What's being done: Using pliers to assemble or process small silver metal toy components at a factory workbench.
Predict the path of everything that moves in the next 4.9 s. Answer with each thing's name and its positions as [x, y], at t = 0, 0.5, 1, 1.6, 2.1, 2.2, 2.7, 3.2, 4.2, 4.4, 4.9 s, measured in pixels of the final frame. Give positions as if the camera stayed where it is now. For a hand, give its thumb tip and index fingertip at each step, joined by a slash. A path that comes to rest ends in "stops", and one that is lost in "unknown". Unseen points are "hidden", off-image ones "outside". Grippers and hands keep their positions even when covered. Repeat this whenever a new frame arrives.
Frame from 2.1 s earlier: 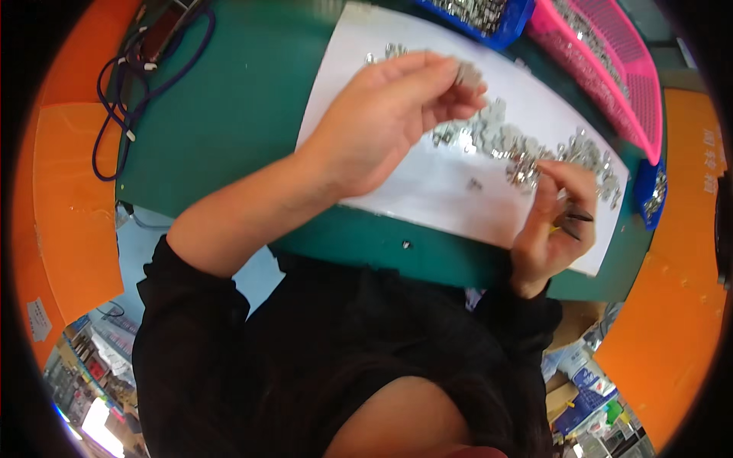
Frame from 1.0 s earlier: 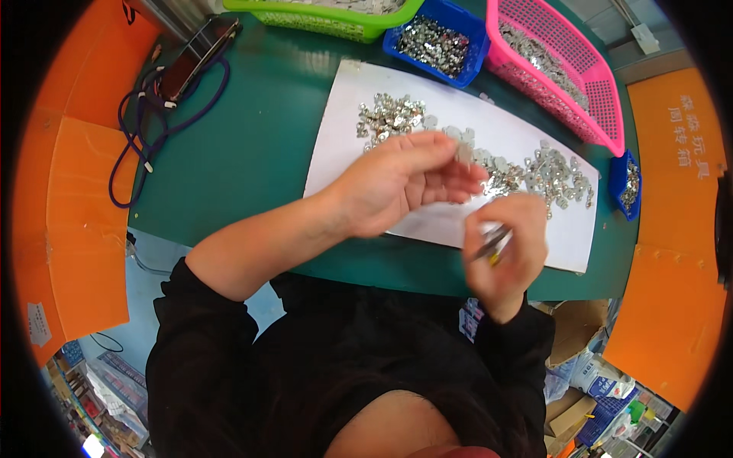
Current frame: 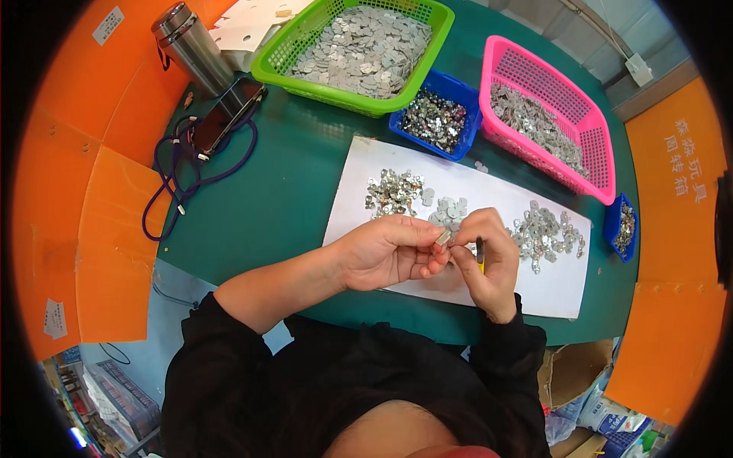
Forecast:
yellow-handled needle-nose pliers: [480, 254] [462, 295] [493, 282] [486, 277] [473, 284] [472, 280] [477, 265] [481, 254] [470, 258] [477, 257] [476, 264]
small flat grey plate: [443, 237] [445, 261] [459, 247] [457, 251] [445, 253] [445, 249] [446, 241] [442, 235] [434, 245] [436, 244] [442, 249]
left hand: [435, 227]/[440, 250] [442, 247]/[437, 273] [441, 233]/[458, 253] [441, 238]/[456, 256] [437, 240]/[449, 246] [437, 234]/[449, 241] [437, 228]/[443, 226] [432, 229]/[444, 223] [425, 236]/[437, 234] [428, 237]/[438, 232] [429, 251]/[437, 241]
right hand: [452, 249]/[456, 241] [458, 275]/[460, 266] [477, 247]/[482, 247] [473, 247]/[476, 246] [460, 250]/[466, 250] [459, 247]/[464, 247] [441, 253]/[453, 241] [447, 248]/[451, 237] [450, 251]/[455, 246] [453, 252]/[457, 245] [464, 262]/[475, 240]

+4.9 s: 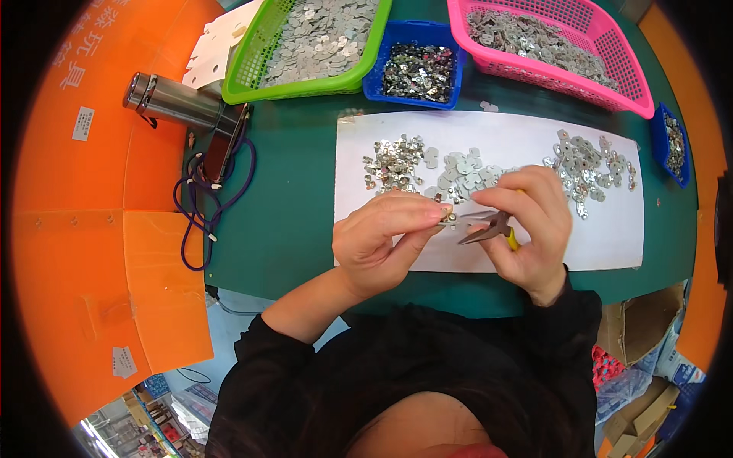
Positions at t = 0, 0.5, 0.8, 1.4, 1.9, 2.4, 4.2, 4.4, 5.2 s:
yellow-handled needle-nose pliers: [497, 226] [491, 226] [492, 227] [482, 220] [477, 239] [475, 238] [492, 234] [493, 235] [480, 228]
small flat grey plate: [448, 218] [440, 222] [442, 224] [435, 200] [432, 191] [440, 202] [449, 210] [447, 207] [439, 199]
left hand: [436, 223]/[436, 211] [426, 223]/[426, 220] [431, 221]/[431, 216] [425, 204]/[426, 188] [419, 189]/[417, 174] [434, 205]/[430, 194] [441, 212]/[440, 202] unknown
right hand: [485, 226]/[487, 198] [508, 229]/[493, 192] [505, 233]/[494, 193] [478, 227]/[486, 207] [472, 252]/[480, 250] [482, 234]/[476, 290] [478, 247]/[505, 241] [482, 247]/[508, 243] [469, 239]/[492, 245]

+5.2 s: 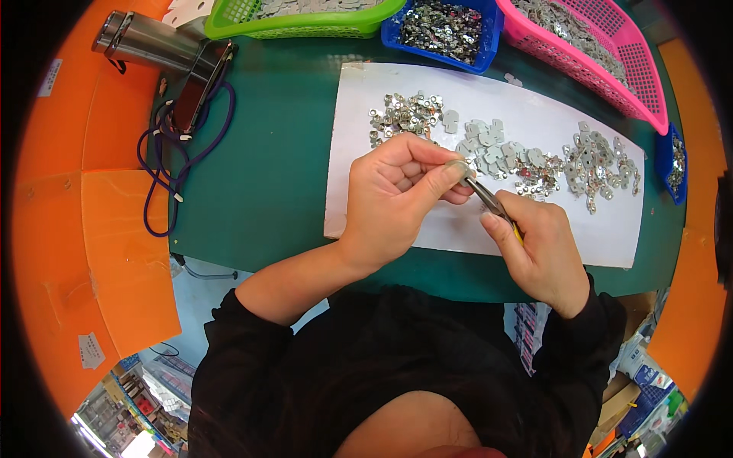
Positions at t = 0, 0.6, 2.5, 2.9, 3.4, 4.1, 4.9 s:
yellow-handled needle-nose pliers: [497, 208] [498, 211] [537, 253] [627, 182] [498, 217] [540, 216] [523, 277]
small flat grey plate: [462, 171] [464, 176] [517, 211] hidden hidden hidden hidden
small flat grey plate: hidden hidden hidden hidden hidden [484, 176] [497, 213]
left hand: [454, 169]/[453, 158] [456, 174]/[452, 166] [472, 233]/[488, 217] [448, 147]/[450, 133] [458, 153]/[453, 138] [479, 178]/[467, 171] [478, 204]/[491, 190]
right hand: [485, 219]/[507, 228] [484, 225]/[507, 234] [540, 220]/[543, 214] [618, 172]/[624, 170] [504, 220]/[499, 205] [513, 202]/[520, 190] [490, 227]/[500, 223]

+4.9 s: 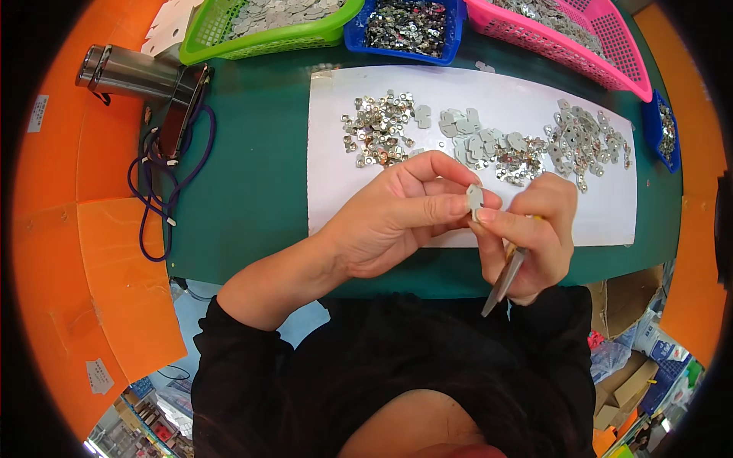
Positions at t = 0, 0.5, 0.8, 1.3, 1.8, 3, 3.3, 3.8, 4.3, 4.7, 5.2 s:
yellow-handled needle-nose pliers: [512, 264] [476, 192] [500, 182] [513, 170] [509, 174] [511, 186] [517, 190] [524, 187] [525, 191] [519, 201] [523, 210]
small flat grey plate: [475, 202] [415, 131] [415, 123] [450, 159] [451, 175] [464, 179] [464, 186] [469, 192] [469, 196] [470, 207] [470, 199]
small shiny metal clip: hidden hidden hidden [473, 165] [471, 151] [465, 166] [471, 177] [474, 180] [476, 188] [469, 196] [475, 194]
left hand: [454, 195]/[466, 179] [405, 131]/[409, 114] [407, 127]/[408, 110] [436, 149]/[436, 148] [445, 186]/[439, 175] [451, 186]/[453, 154] [452, 190]/[453, 159] [457, 199]/[456, 162] [457, 197]/[462, 166] [459, 207]/[466, 181] [445, 203]/[458, 181]
right hand: [472, 217]/[479, 211] [475, 196]/[478, 180] [490, 187]/[490, 169] [478, 171]/[493, 163] [475, 160]/[480, 160] [481, 172]/[486, 166] [479, 179]/[486, 175] [480, 182]/[485, 176] [481, 187]/[485, 183] [476, 200]/[479, 194] [469, 208]/[484, 190]

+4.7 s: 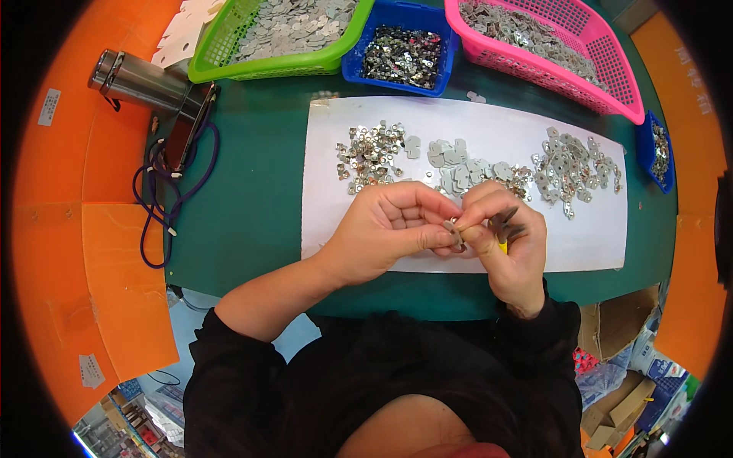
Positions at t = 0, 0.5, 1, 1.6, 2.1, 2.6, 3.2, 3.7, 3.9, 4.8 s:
yellow-handled needle-nose pliers: [502, 231] [506, 239] [499, 267] [499, 245] [482, 238] [469, 238] [474, 269] [477, 263] [474, 261] [481, 269]
small flat grey plate: [455, 236] [455, 228] [456, 247] [443, 228] [438, 227] [429, 223] [437, 243] [440, 240] [437, 240] [435, 234]
small shiny metal clip: [454, 226] [459, 223] [458, 245] [447, 222] hidden hidden hidden hidden hidden hidden
left hand: [444, 235]/[453, 211] [431, 231]/[443, 211] [424, 240]/[441, 221] [430, 228]/[437, 213] [428, 226]/[432, 214] [417, 218]/[423, 220] [426, 238]/[419, 241] [422, 236]/[417, 238] [422, 237]/[417, 238] [425, 222]/[418, 233]
right hand: [460, 229]/[463, 224] [454, 236]/[469, 220] [455, 242]/[469, 234] [475, 252]/[494, 227] [456, 251]/[477, 225] [448, 252]/[466, 239] [478, 265]/[478, 314] [483, 254]/[476, 308] [482, 250]/[477, 307] [473, 275]/[490, 280]

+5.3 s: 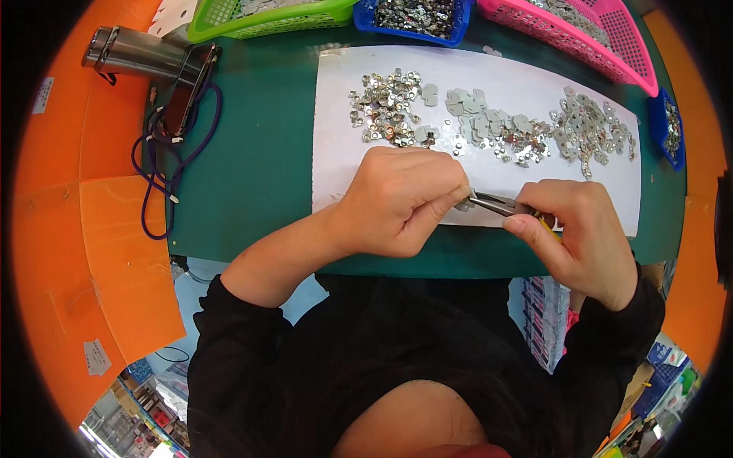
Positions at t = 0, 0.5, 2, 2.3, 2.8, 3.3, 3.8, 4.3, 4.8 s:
yellow-handled needle-nose pliers: [519, 210] [527, 209] [476, 189] [461, 231] [546, 187] [509, 183] [529, 245] [532, 259] [516, 214]
small flat grey plate: hidden hidden [393, 83] [406, 89] [470, 181] [468, 160] [484, 186] [485, 197] [473, 172]
left hand: [454, 191]/[448, 196] [453, 196]/[449, 200] [395, 76]/[402, 105] [395, 75]/[410, 102] [454, 144]/[477, 176] [457, 143]/[472, 164] [465, 158]/[479, 198] [474, 176]/[475, 216] [460, 158]/[472, 177]
right hand: [511, 222]/[532, 221] [520, 226]/[547, 211] [480, 198]/[472, 161] [470, 229]/[462, 205] [495, 175]/[506, 170] [493, 163]/[493, 157] [491, 192]/[507, 187] [492, 207]/[510, 205] [476, 183]/[486, 170]

